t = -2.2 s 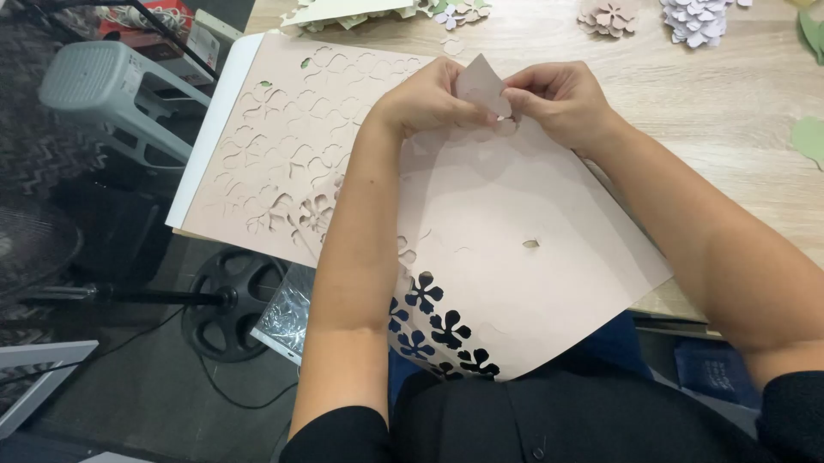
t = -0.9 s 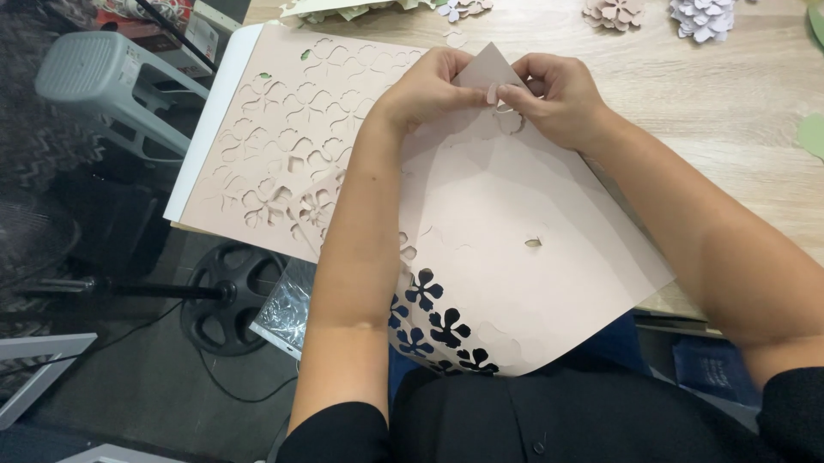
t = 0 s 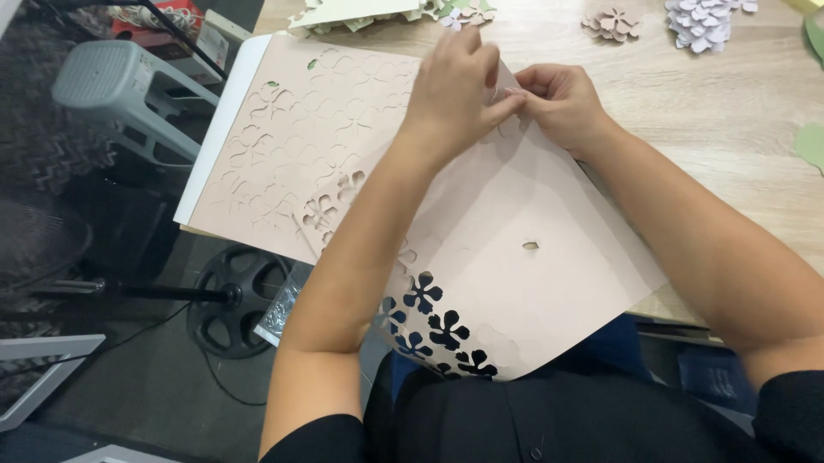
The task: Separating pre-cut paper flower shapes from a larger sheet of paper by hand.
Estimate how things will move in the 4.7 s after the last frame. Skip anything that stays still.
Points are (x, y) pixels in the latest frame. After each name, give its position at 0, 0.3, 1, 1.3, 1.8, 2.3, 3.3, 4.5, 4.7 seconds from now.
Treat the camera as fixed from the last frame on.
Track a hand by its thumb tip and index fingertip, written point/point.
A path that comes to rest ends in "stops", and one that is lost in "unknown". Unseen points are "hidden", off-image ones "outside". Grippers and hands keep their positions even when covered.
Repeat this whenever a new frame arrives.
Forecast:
pink paper flower: hidden hidden hidden (496, 105) (495, 116) (489, 120) (497, 100) (641, 113) (655, 109)
left hand: (524, 98)/(487, 86) (503, 106)/(492, 112) (480, 81)/(480, 48) (477, 83)/(483, 50) (472, 88)/(482, 58) (472, 93)/(482, 64) (472, 105)/(480, 88) (489, 84)/(487, 65) (485, 81)/(475, 36)
right hand: (506, 92)/(502, 90) (506, 86)/(505, 102) (498, 88)/(495, 83) (490, 99)/(498, 102) (486, 123)/(504, 119) (484, 124)/(495, 124) (499, 102)/(508, 102) (611, 76)/(613, 74) (545, 124)/(549, 133)

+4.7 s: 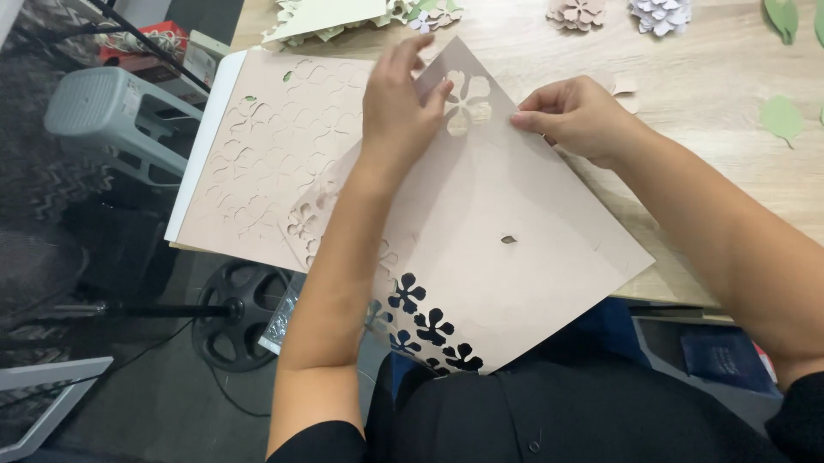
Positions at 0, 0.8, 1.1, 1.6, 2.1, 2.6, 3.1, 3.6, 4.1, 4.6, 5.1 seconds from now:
pink pre-cut paper sheet: (453, 217) (455, 227) (455, 229) (451, 231) (445, 232) (448, 234) (446, 234) stops
left hand: (448, 82)/(433, 39) (503, 160)/(481, 145) (505, 185)/(458, 149) (512, 183)/(463, 145) (503, 182)/(458, 138) (511, 183)/(462, 147) (505, 188)/(474, 168) (502, 189)/(456, 144) (499, 189)/(457, 141) (495, 193)/(456, 153) (508, 162)/(458, 145)
right hand: (511, 119)/(516, 128) (505, 127)/(512, 138) (504, 132)/(509, 133) (502, 134)/(511, 136) (503, 134)/(510, 136) (530, 167)/(512, 134) (527, 167)/(511, 137) (509, 142)/(511, 154) (510, 141)/(516, 156) (509, 146)/(508, 156) (526, 178)/(501, 120)

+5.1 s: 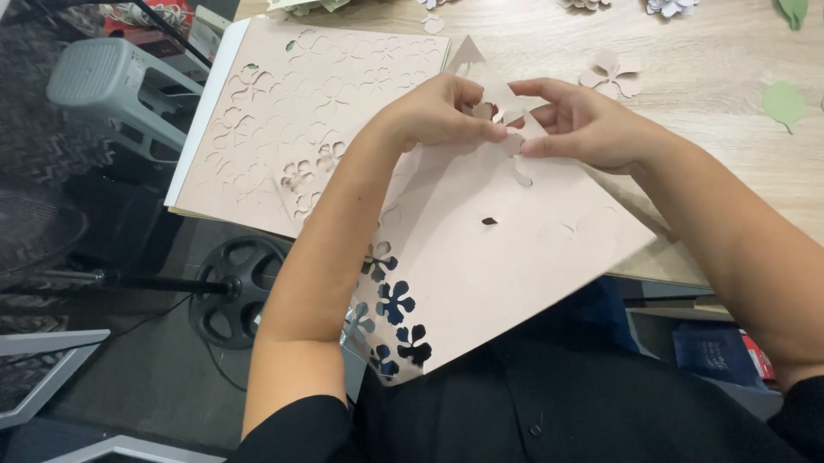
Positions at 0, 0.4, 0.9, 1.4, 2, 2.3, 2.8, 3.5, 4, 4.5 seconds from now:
pink paper flower: (505, 126) (481, 108) (491, 136) (495, 138) (495, 130) (484, 128) (491, 137) (559, 102) outside (429, 12)
left hand: (508, 134)/(459, 113) (476, 102)/(462, 91) (476, 147)/(494, 114) (482, 139)/(486, 145) (474, 130)/(488, 135) (481, 148)/(479, 103) (478, 170)/(462, 147) (476, 171)/(453, 136) (485, 161)/(446, 123) (487, 149)/(444, 119)
right hand: (525, 151)/(504, 94) (522, 154)/(501, 88) (525, 159)/(498, 107) (520, 152)/(500, 91) (534, 118)/(537, 85) (481, 138)/(493, 108) (480, 142)/(490, 106) (550, 109)/(553, 74) (449, 22)/(472, 29) (481, 108)/(477, 116)

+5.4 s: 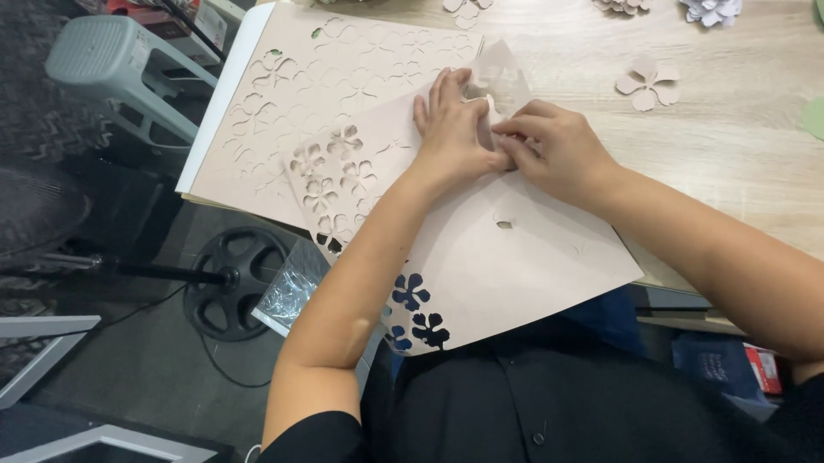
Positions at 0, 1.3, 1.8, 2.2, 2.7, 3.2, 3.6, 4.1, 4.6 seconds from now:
pink pre-cut paper sheet: (449, 207) (449, 206) (449, 205) (449, 204) (455, 198) (460, 195) stops
pink paper flower: hidden hidden hidden hidden hidden (536, 193) (548, 193) (557, 197) (559, 192)
left hand: (509, 157)/(484, 142) (513, 160)/(492, 91) (516, 159)/(490, 135) (518, 150)/(487, 102) (539, 219)/(520, 192) (518, 205)/(517, 201) (516, 207)/(512, 206) (533, 214)/(532, 210) (567, 193)/(552, 200)
right hand: (507, 139)/(496, 132) (497, 146)/(501, 148) (489, 13)/(499, 23) (538, 129)/(543, 107) (546, 188)/(540, 143) (537, 195)/(535, 156) (535, 202)/(523, 161) (564, 208)/(535, 143) (563, 168)/(552, 159)

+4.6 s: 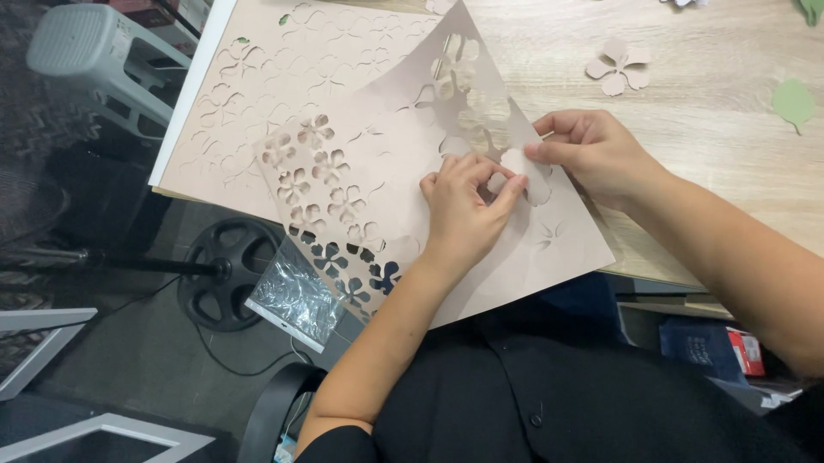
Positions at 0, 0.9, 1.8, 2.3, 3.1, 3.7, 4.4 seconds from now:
pink paper flower: (521, 179) (531, 176) (534, 178) (536, 180) stops
left hand: (528, 180)/(515, 187) (537, 164)/(523, 176) (546, 184)/(519, 159) (541, 186)/(533, 155) (563, 183)/(557, 175) (556, 203)/(548, 167) (554, 188)/(538, 190)
right hand: (527, 154)/(517, 145) (531, 133)/(531, 144) (537, 146)/(539, 147) (544, 137)/(539, 141) (554, 196)/(535, 161) (565, 188)/(544, 162) (569, 200)/(550, 135)

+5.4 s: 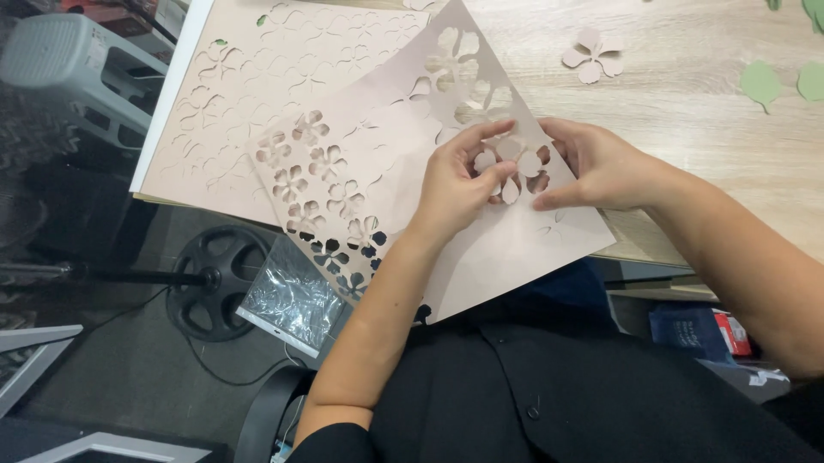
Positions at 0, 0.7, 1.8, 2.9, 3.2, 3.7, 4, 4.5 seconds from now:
pink paper flower: (511, 165) (506, 178) (589, 59) stops
left hand: (514, 165)/(510, 124) (505, 192)/(485, 88) (463, 209)/(418, 151) (504, 211)/(513, 196) (508, 215)/(524, 181) (522, 191)/(519, 163) (518, 188)/(505, 173) (504, 193)/(513, 196)
right hand: (531, 217)/(509, 147) (541, 187)/(545, 71) (508, 149)/(510, 87) (546, 215)/(558, 124) (543, 216)/(556, 117) (532, 215)/(538, 118) (541, 200)/(536, 124) (552, 205)/(533, 131)

